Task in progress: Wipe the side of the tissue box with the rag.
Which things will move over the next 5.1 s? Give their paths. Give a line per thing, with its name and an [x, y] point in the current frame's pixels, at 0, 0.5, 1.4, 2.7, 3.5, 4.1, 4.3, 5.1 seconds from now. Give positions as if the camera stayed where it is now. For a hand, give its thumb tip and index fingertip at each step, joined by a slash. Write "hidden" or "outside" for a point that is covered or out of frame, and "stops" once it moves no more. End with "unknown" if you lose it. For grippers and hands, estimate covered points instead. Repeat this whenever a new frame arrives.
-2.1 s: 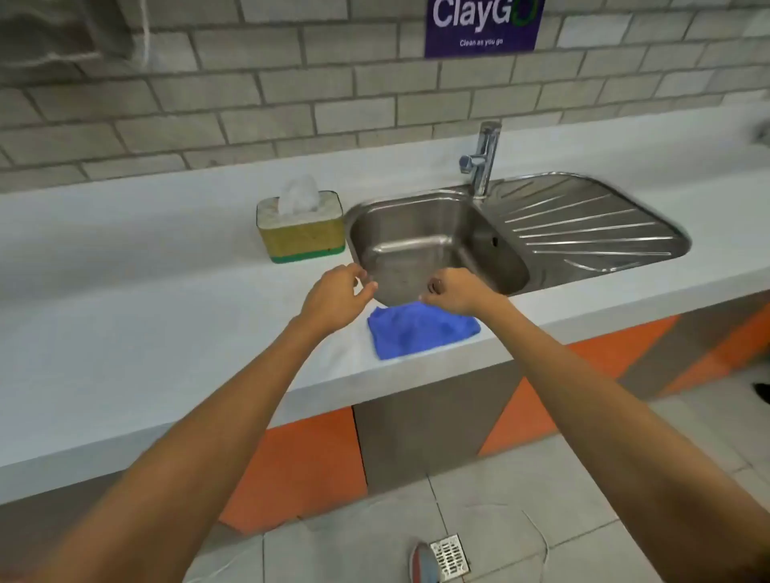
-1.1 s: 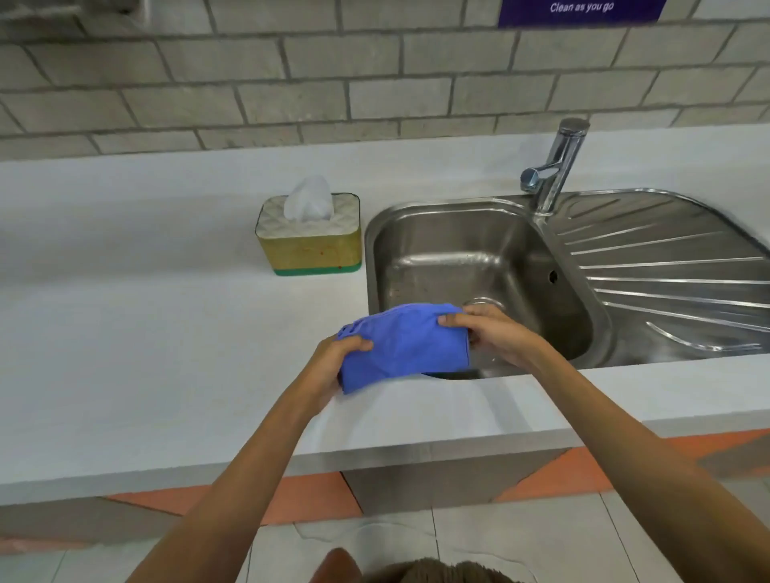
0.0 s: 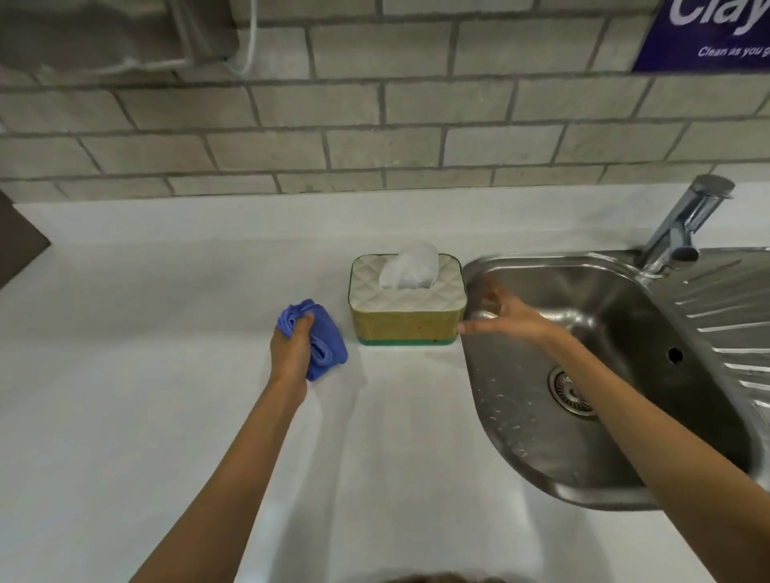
blue rag: [318, 339] [332, 320] [305, 327] [364, 315] [365, 318] [398, 312] [379, 338] [384, 326]
yellow and green tissue box: [408, 298] [401, 309] [385, 333] [387, 328] [383, 317] stops
left hand: [309, 315]/[307, 310] [332, 304]/[329, 298] [309, 304]/[302, 299] [392, 328]/[373, 290] [389, 330]/[381, 291] [426, 334]/[418, 287] [397, 357]/[393, 312] [414, 344]/[405, 300]
right hand: [458, 333]/[476, 282] [444, 342]/[447, 295] [422, 332]/[424, 304] [420, 378]/[435, 283] [420, 358]/[429, 287] [421, 360]/[427, 284] [425, 363]/[427, 290] [421, 364]/[422, 289]

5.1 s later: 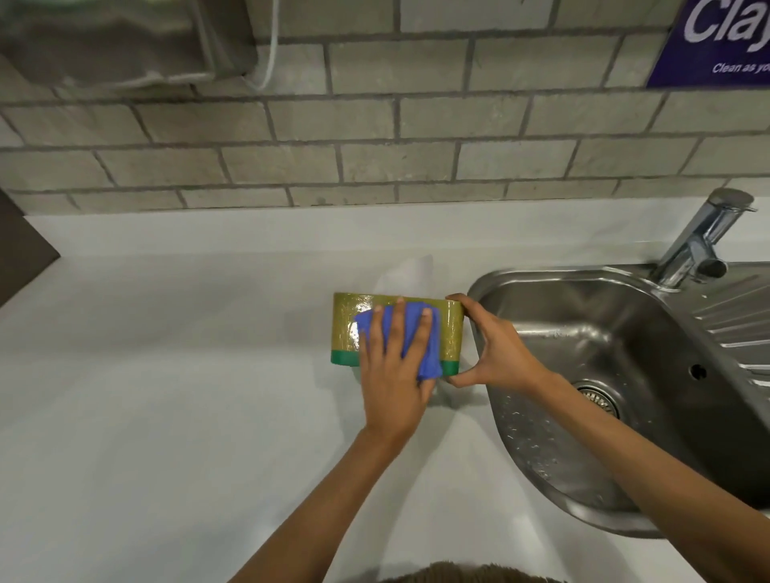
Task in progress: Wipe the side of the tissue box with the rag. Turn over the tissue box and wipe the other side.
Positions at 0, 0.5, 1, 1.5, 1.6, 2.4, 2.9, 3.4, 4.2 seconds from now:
blue rag: [402, 338] [355, 328] [328, 363] [334, 350] [330, 353] [330, 368] [297, 349] [336, 426] [324, 355]
yellow and green tissue box: [397, 333] [398, 337] [395, 350] [401, 342] [400, 343] [389, 343] [374, 350] [377, 349] [411, 349]
left hand: [433, 357]/[423, 311] [359, 347]/[344, 300] [322, 345]/[330, 346] [327, 332]/[332, 332] [321, 332]/[328, 334] [337, 332]/[348, 335] [303, 339]/[300, 327] [320, 410]/[330, 397] [326, 337]/[326, 333]
right hand: [439, 377]/[440, 300] [439, 385]/[442, 308] [430, 396]/[468, 314] [438, 418]/[466, 341] [448, 404]/[469, 338] [459, 376]/[446, 350] [424, 401]/[409, 367] [431, 273]/[418, 286] [487, 366]/[469, 369]

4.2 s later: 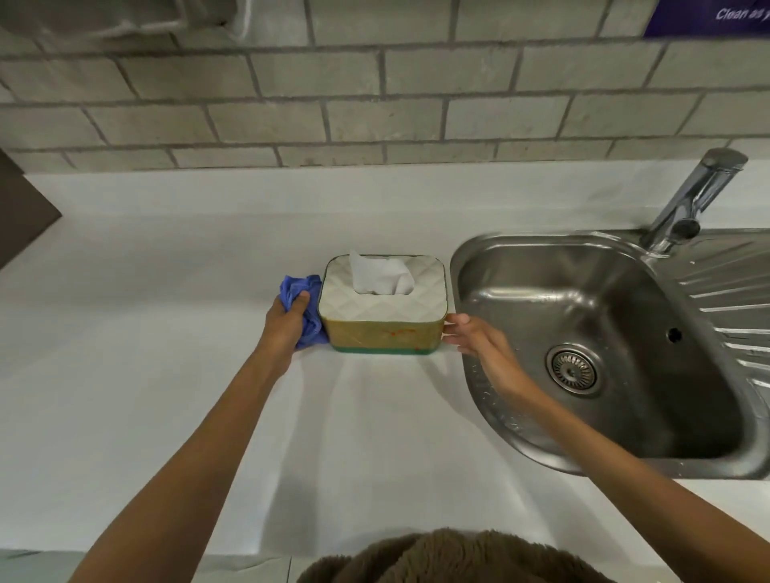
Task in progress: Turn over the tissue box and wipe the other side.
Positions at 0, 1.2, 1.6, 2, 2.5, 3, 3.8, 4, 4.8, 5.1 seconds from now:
blue rag: [304, 309] [309, 285] [311, 273] [331, 239] [411, 304] [373, 290] [368, 288] [353, 261] [363, 281] [404, 271]
yellow and green tissue box: [384, 303] [386, 298] [386, 285] [389, 273] [386, 274] [382, 276] [378, 279] stops
left hand: [305, 291]/[307, 288] [325, 252]/[321, 261] [319, 248]/[318, 252] [333, 244]/[315, 209] [401, 333]/[422, 294] [366, 319]/[379, 275] [391, 302]/[385, 270] [384, 264]/[374, 240] [383, 292]/[374, 262] [422, 283]/[415, 250]
right hand: [456, 320]/[438, 323] [444, 318]/[449, 266] [422, 332]/[440, 251] [421, 315]/[430, 244] [423, 318]/[432, 251] [420, 318]/[427, 254] [416, 324]/[423, 260] [412, 324]/[422, 260] [413, 332]/[421, 262] [418, 334]/[427, 260]

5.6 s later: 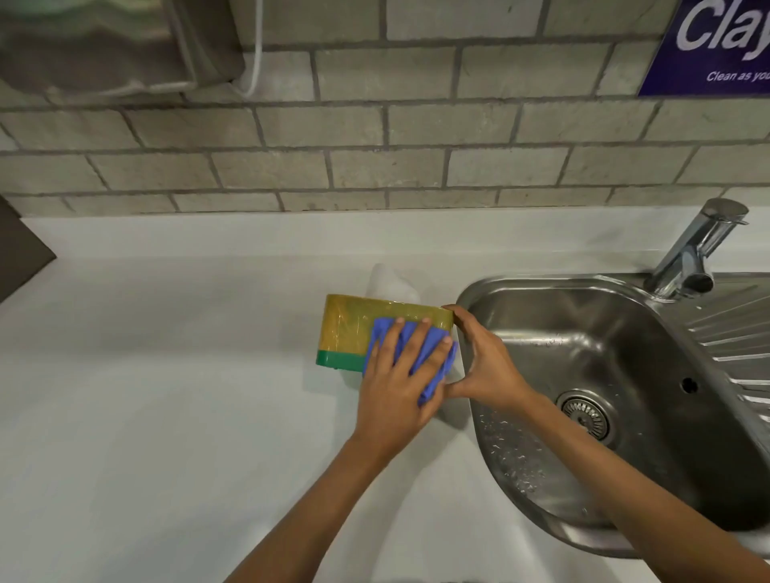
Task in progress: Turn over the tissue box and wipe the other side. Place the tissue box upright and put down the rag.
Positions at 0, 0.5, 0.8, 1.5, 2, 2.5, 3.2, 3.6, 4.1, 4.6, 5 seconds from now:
blue rag: [413, 355] [316, 347] [314, 368] [310, 379] [313, 396] [325, 402] [444, 492] [547, 550] outside stops
yellow and green tissue box: [385, 338] [385, 350] [386, 356] [383, 349] [383, 344] stops
left hand: [436, 374]/[436, 336] [305, 317]/[306, 321] [303, 330]/[312, 354] [315, 340]/[312, 358] [298, 366]/[308, 380] [314, 379]/[320, 387] [413, 436]/[469, 457] [497, 535]/[496, 520] [473, 524]/[470, 515] [372, 380]/[359, 378] [317, 323]/[310, 324]
right hand: [424, 388]/[432, 310] [425, 400]/[433, 314] [431, 373]/[454, 307] [422, 386]/[443, 327] [420, 391]/[445, 332] [426, 404]/[438, 356] [464, 486]/[458, 468] [647, 553]/[640, 555] [644, 560]/[651, 531] [464, 324]/[465, 321] [422, 347]/[434, 343]

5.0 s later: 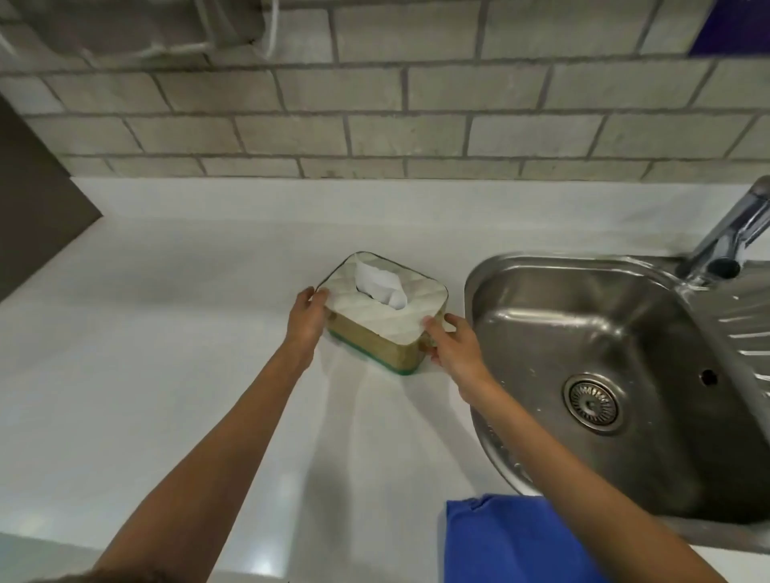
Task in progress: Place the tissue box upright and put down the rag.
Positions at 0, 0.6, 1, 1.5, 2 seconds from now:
yellow and green tissue box: [381, 311] [401, 254] [415, 267] stops
left hand: [324, 289]/[319, 289] [361, 253]/[360, 257] [374, 268]/[370, 269] [370, 271]/[365, 272] [366, 268]/[356, 270]
right hand: [424, 317]/[438, 315] [455, 251]/[453, 247] [473, 266]/[472, 262] [467, 272]/[466, 268] [469, 266]/[465, 270]

